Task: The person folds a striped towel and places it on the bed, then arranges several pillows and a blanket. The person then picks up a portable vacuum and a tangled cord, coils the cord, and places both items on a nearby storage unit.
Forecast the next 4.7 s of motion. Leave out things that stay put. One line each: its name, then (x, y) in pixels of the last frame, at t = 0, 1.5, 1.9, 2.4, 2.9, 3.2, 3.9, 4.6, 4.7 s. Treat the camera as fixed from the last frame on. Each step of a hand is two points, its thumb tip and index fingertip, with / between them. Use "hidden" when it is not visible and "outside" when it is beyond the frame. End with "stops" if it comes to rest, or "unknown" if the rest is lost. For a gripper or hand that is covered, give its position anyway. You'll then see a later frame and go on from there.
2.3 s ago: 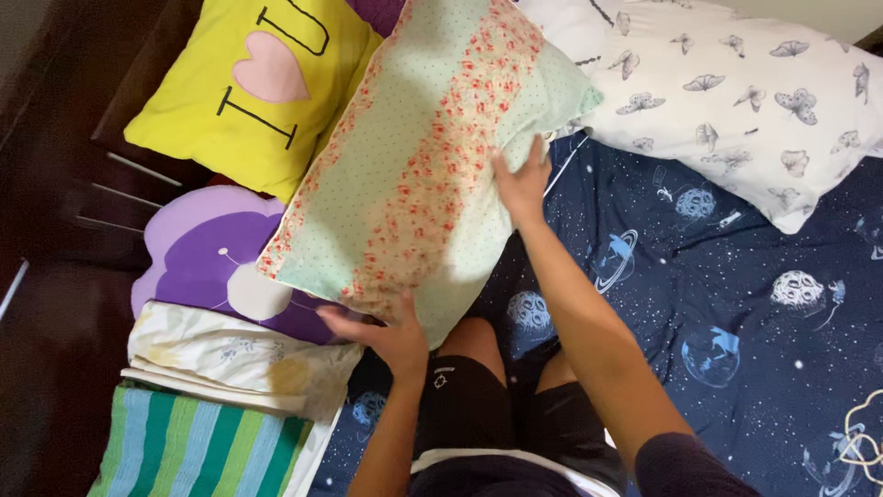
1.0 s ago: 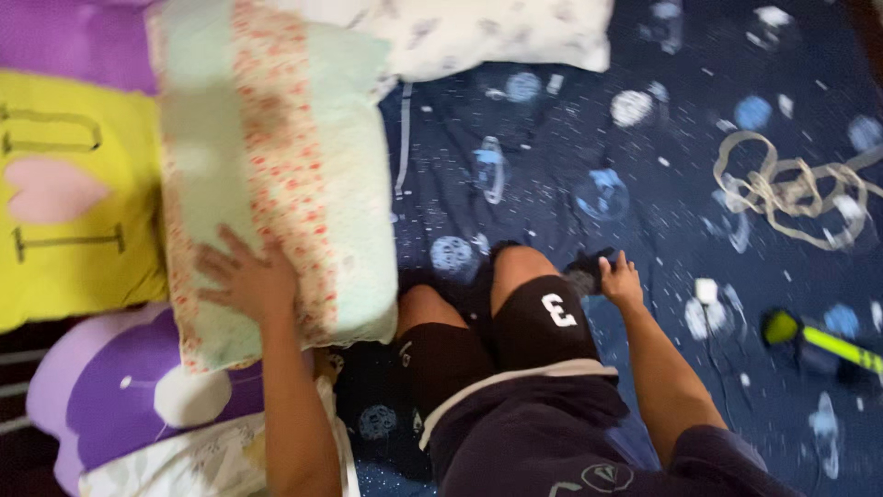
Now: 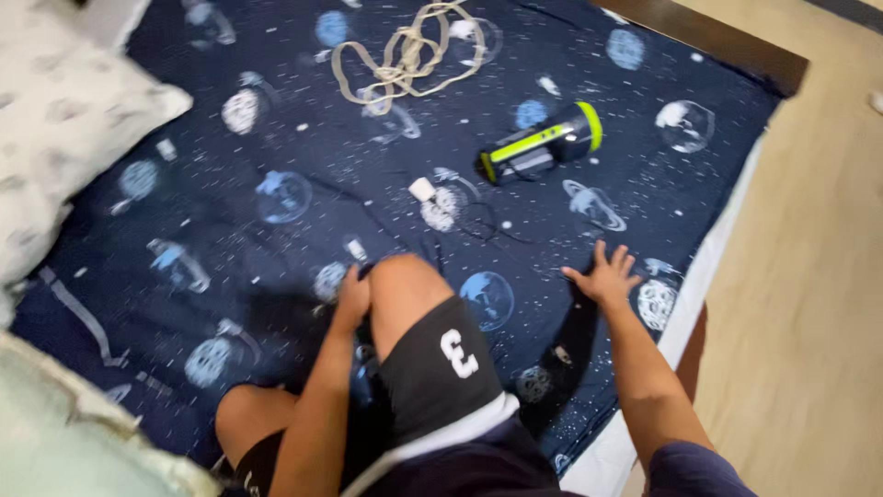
white charger with black cable: (428, 193) (480, 167) (554, 87) (602, 62) (789, 115) outside outside outside outside
left hand: (377, 268)/(357, 261) (488, 159)/(478, 164) (576, 77)/(563, 67) (610, 64)/(620, 30) (784, 101)/(769, 90) (869, 125)/(823, 111) outside outside outside
right hand: (563, 269)/(604, 238) (540, 167)/(550, 154) (574, 86)/(572, 94) (657, 56)/(640, 72) (877, 103)/(861, 107) outside outside outside outside

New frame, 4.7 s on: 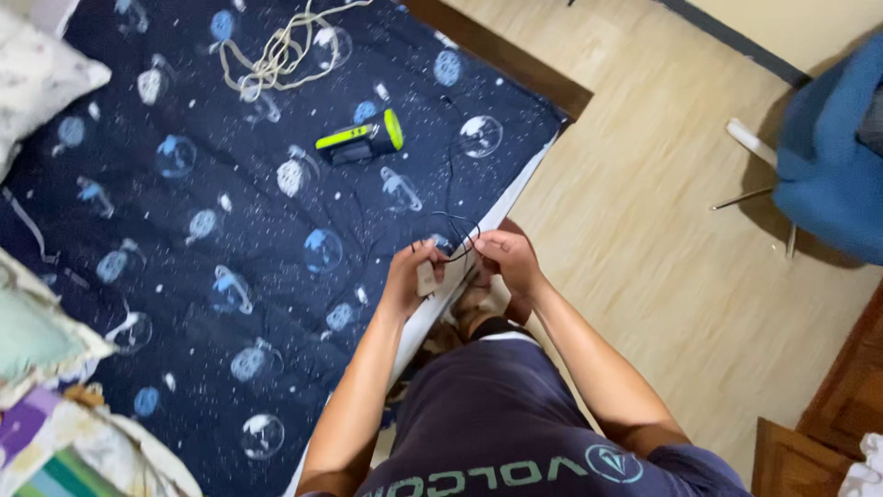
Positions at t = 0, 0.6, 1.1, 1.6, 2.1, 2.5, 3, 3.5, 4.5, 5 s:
white charger with black cable: (443, 253) (411, 294) (425, 296) (440, 291) (458, 276) (409, 292) (365, 383) (283, 471) (227, 443) (243, 494)
left hand: (431, 247)/(434, 261) (412, 303)/(423, 292) (426, 301)/(426, 309) (443, 295)/(434, 308) (442, 265)/(445, 281) (402, 296)/(395, 308) (345, 402)/(347, 412) (250, 496)/outside outside outside/(212, 487)
right hand: (480, 244)/(469, 247) (434, 285)/(437, 283) (456, 265)/(444, 236) (510, 233)/(509, 225) (492, 204)/(482, 201) (503, 142)/(506, 134) (424, 179)/(423, 163) (384, 206)/(394, 198) (318, 332)/(317, 321) (246, 481)/(217, 459)

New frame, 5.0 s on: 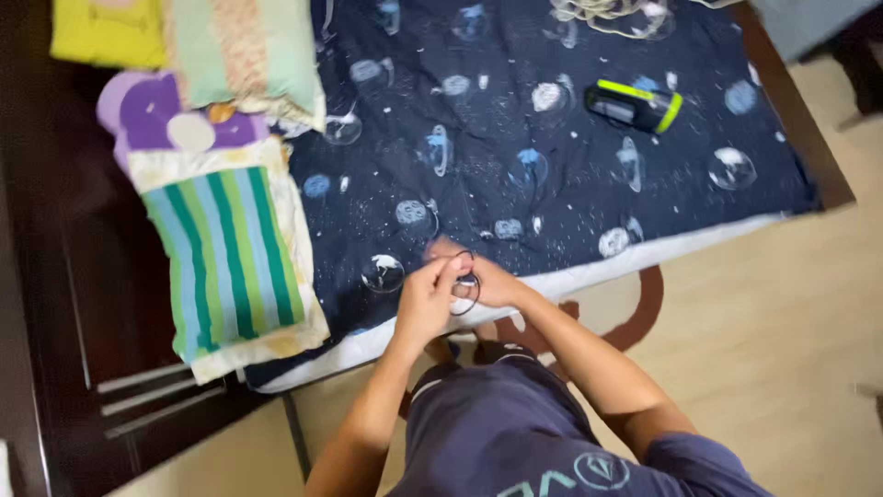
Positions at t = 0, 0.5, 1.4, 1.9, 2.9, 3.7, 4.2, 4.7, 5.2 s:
white charger with black cable: (464, 286) (398, 213) (751, 348) (855, 273) outside outside outside outside outside
left hand: (451, 259)/(463, 260) (383, 172)/(379, 148) (774, 323)/(774, 339) outside outside outside outside outside outside
right hand: (449, 283)/(437, 251) (515, 311)/(508, 310) (785, 350)/(780, 343) (869, 340)/(846, 338) outside outside outside outside outside

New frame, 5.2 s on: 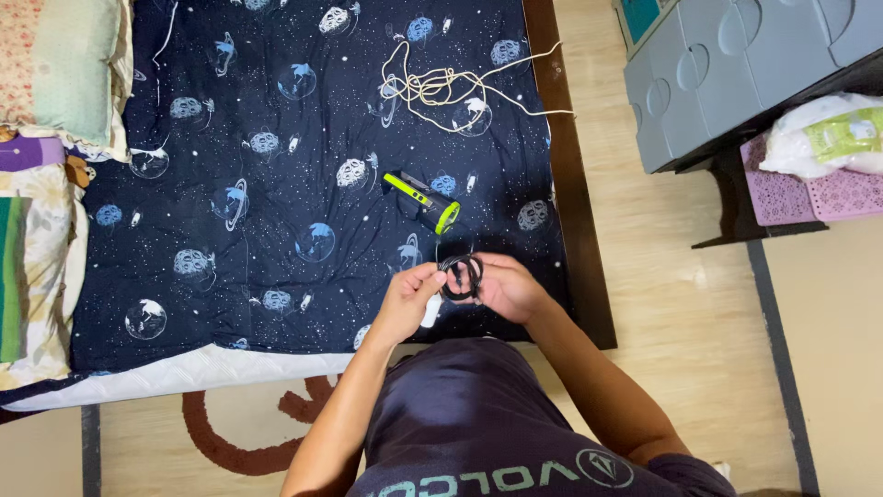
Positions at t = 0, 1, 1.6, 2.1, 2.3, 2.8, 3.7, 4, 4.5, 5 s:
white charger with black cable: (455, 282) (452, 273) (432, 287) (371, 304) (354, 294) (346, 295) (383, 299) (414, 325) (551, 364) (683, 402)
black and lime green flashlight (portable vacuum): (421, 202) (421, 202) (421, 202) (421, 202) (421, 202) (320, 170) (357, 252) (405, 322) (614, 440) outside
left hand: (444, 275)/(455, 285) (444, 274)/(452, 269) (418, 292)/(422, 284) (357, 304)/(362, 302) (356, 297)/(365, 303) (346, 297)/(355, 302) (413, 297)/(402, 289) (446, 320)/(442, 297) (529, 384)/(510, 357) (676, 411)/(672, 385)
right hand: (482, 256)/(466, 260) (488, 283)/(484, 278) (458, 285)/(438, 283) (404, 331)/(385, 317) (389, 278)/(381, 263) (361, 241)/(362, 214) (433, 305)/(443, 284) (454, 339)/(472, 315) (527, 380)/(550, 373) (696, 426)/(689, 411)

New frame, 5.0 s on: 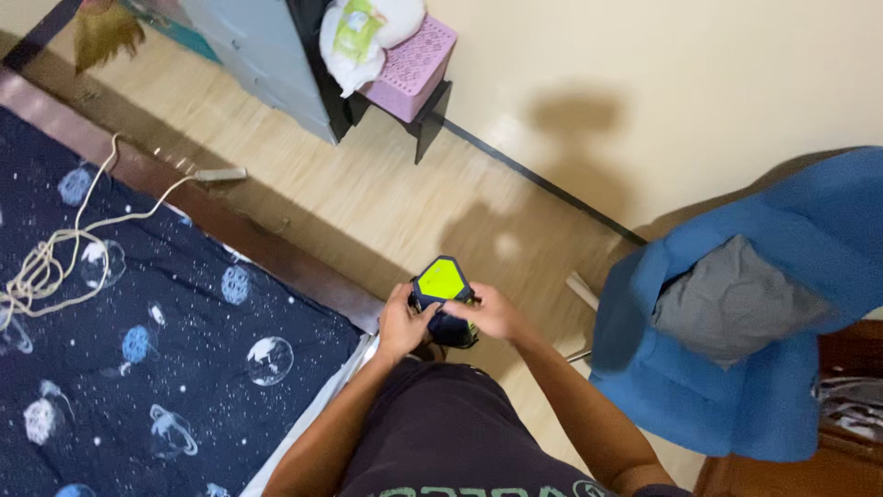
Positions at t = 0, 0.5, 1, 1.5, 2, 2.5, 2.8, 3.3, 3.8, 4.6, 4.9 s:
white charger with black cable: (417, 304) (425, 165) (380, 27) (367, 0) (374, 17) (372, 15) (372, 25) (381, 26) outside stops
black and lime green flashlight (portable vacuum): (444, 294) (460, 74) outside outside outside outside outside outside outside stops
left hand: (437, 305)/(421, 289) (435, 195)/(428, 182) (378, 59)/(378, 61) (361, 46)/(365, 43) (383, 45)/(379, 48) (372, 46)/(367, 43) (383, 58)/(373, 57) (396, 62)/(386, 65) (361, 57)/(354, 62) (273, 160)/(268, 165) (231, 196)/(229, 202)
right hand: (448, 305)/(444, 295) (459, 181)/(458, 188) (438, 29)/(439, 31) outside outside outside outside (392, 0)/(392, 2) (367, 16)/(378, 5) (253, 153)/(248, 153) (211, 169)/(207, 163)

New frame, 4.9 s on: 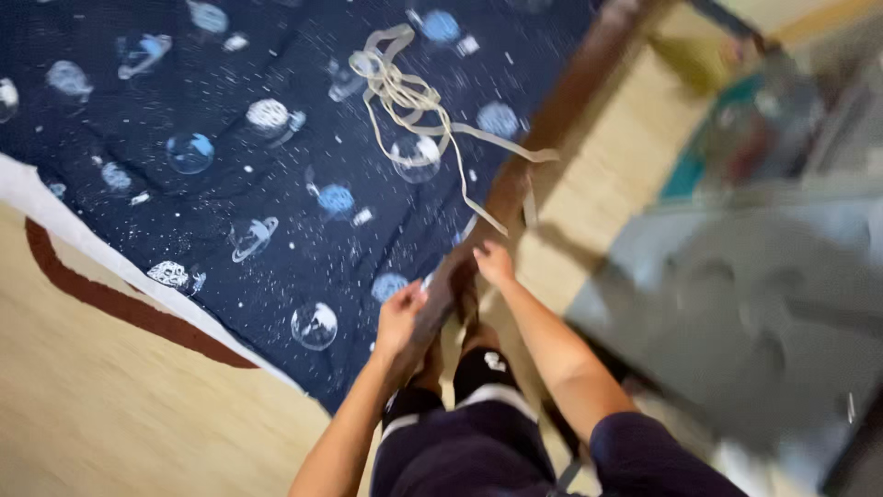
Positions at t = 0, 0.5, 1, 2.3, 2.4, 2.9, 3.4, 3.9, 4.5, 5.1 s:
long white extension cord: (407, 99) (387, 94) (428, 148) (438, 330) (439, 332) (436, 330) (428, 389) (425, 436) (439, 436) (407, 428)
left hand: (424, 292)/(422, 280) (441, 279)/(438, 271) (444, 321)/(452, 325) (113, 395)/(151, 395) (111, 394)/(152, 399) (86, 400)/(113, 415) (384, 447)/(404, 452) outside outside (302, 439)/(323, 443)
right hand: (472, 246)/(483, 236) (461, 229)/(461, 221) (417, 294)/(407, 284) (477, 368)/(475, 355) (490, 359)/(490, 347) (524, 352)/(521, 343) (414, 459)/(414, 451) outside (435, 494)/(444, 472) (417, 488)/(417, 481)

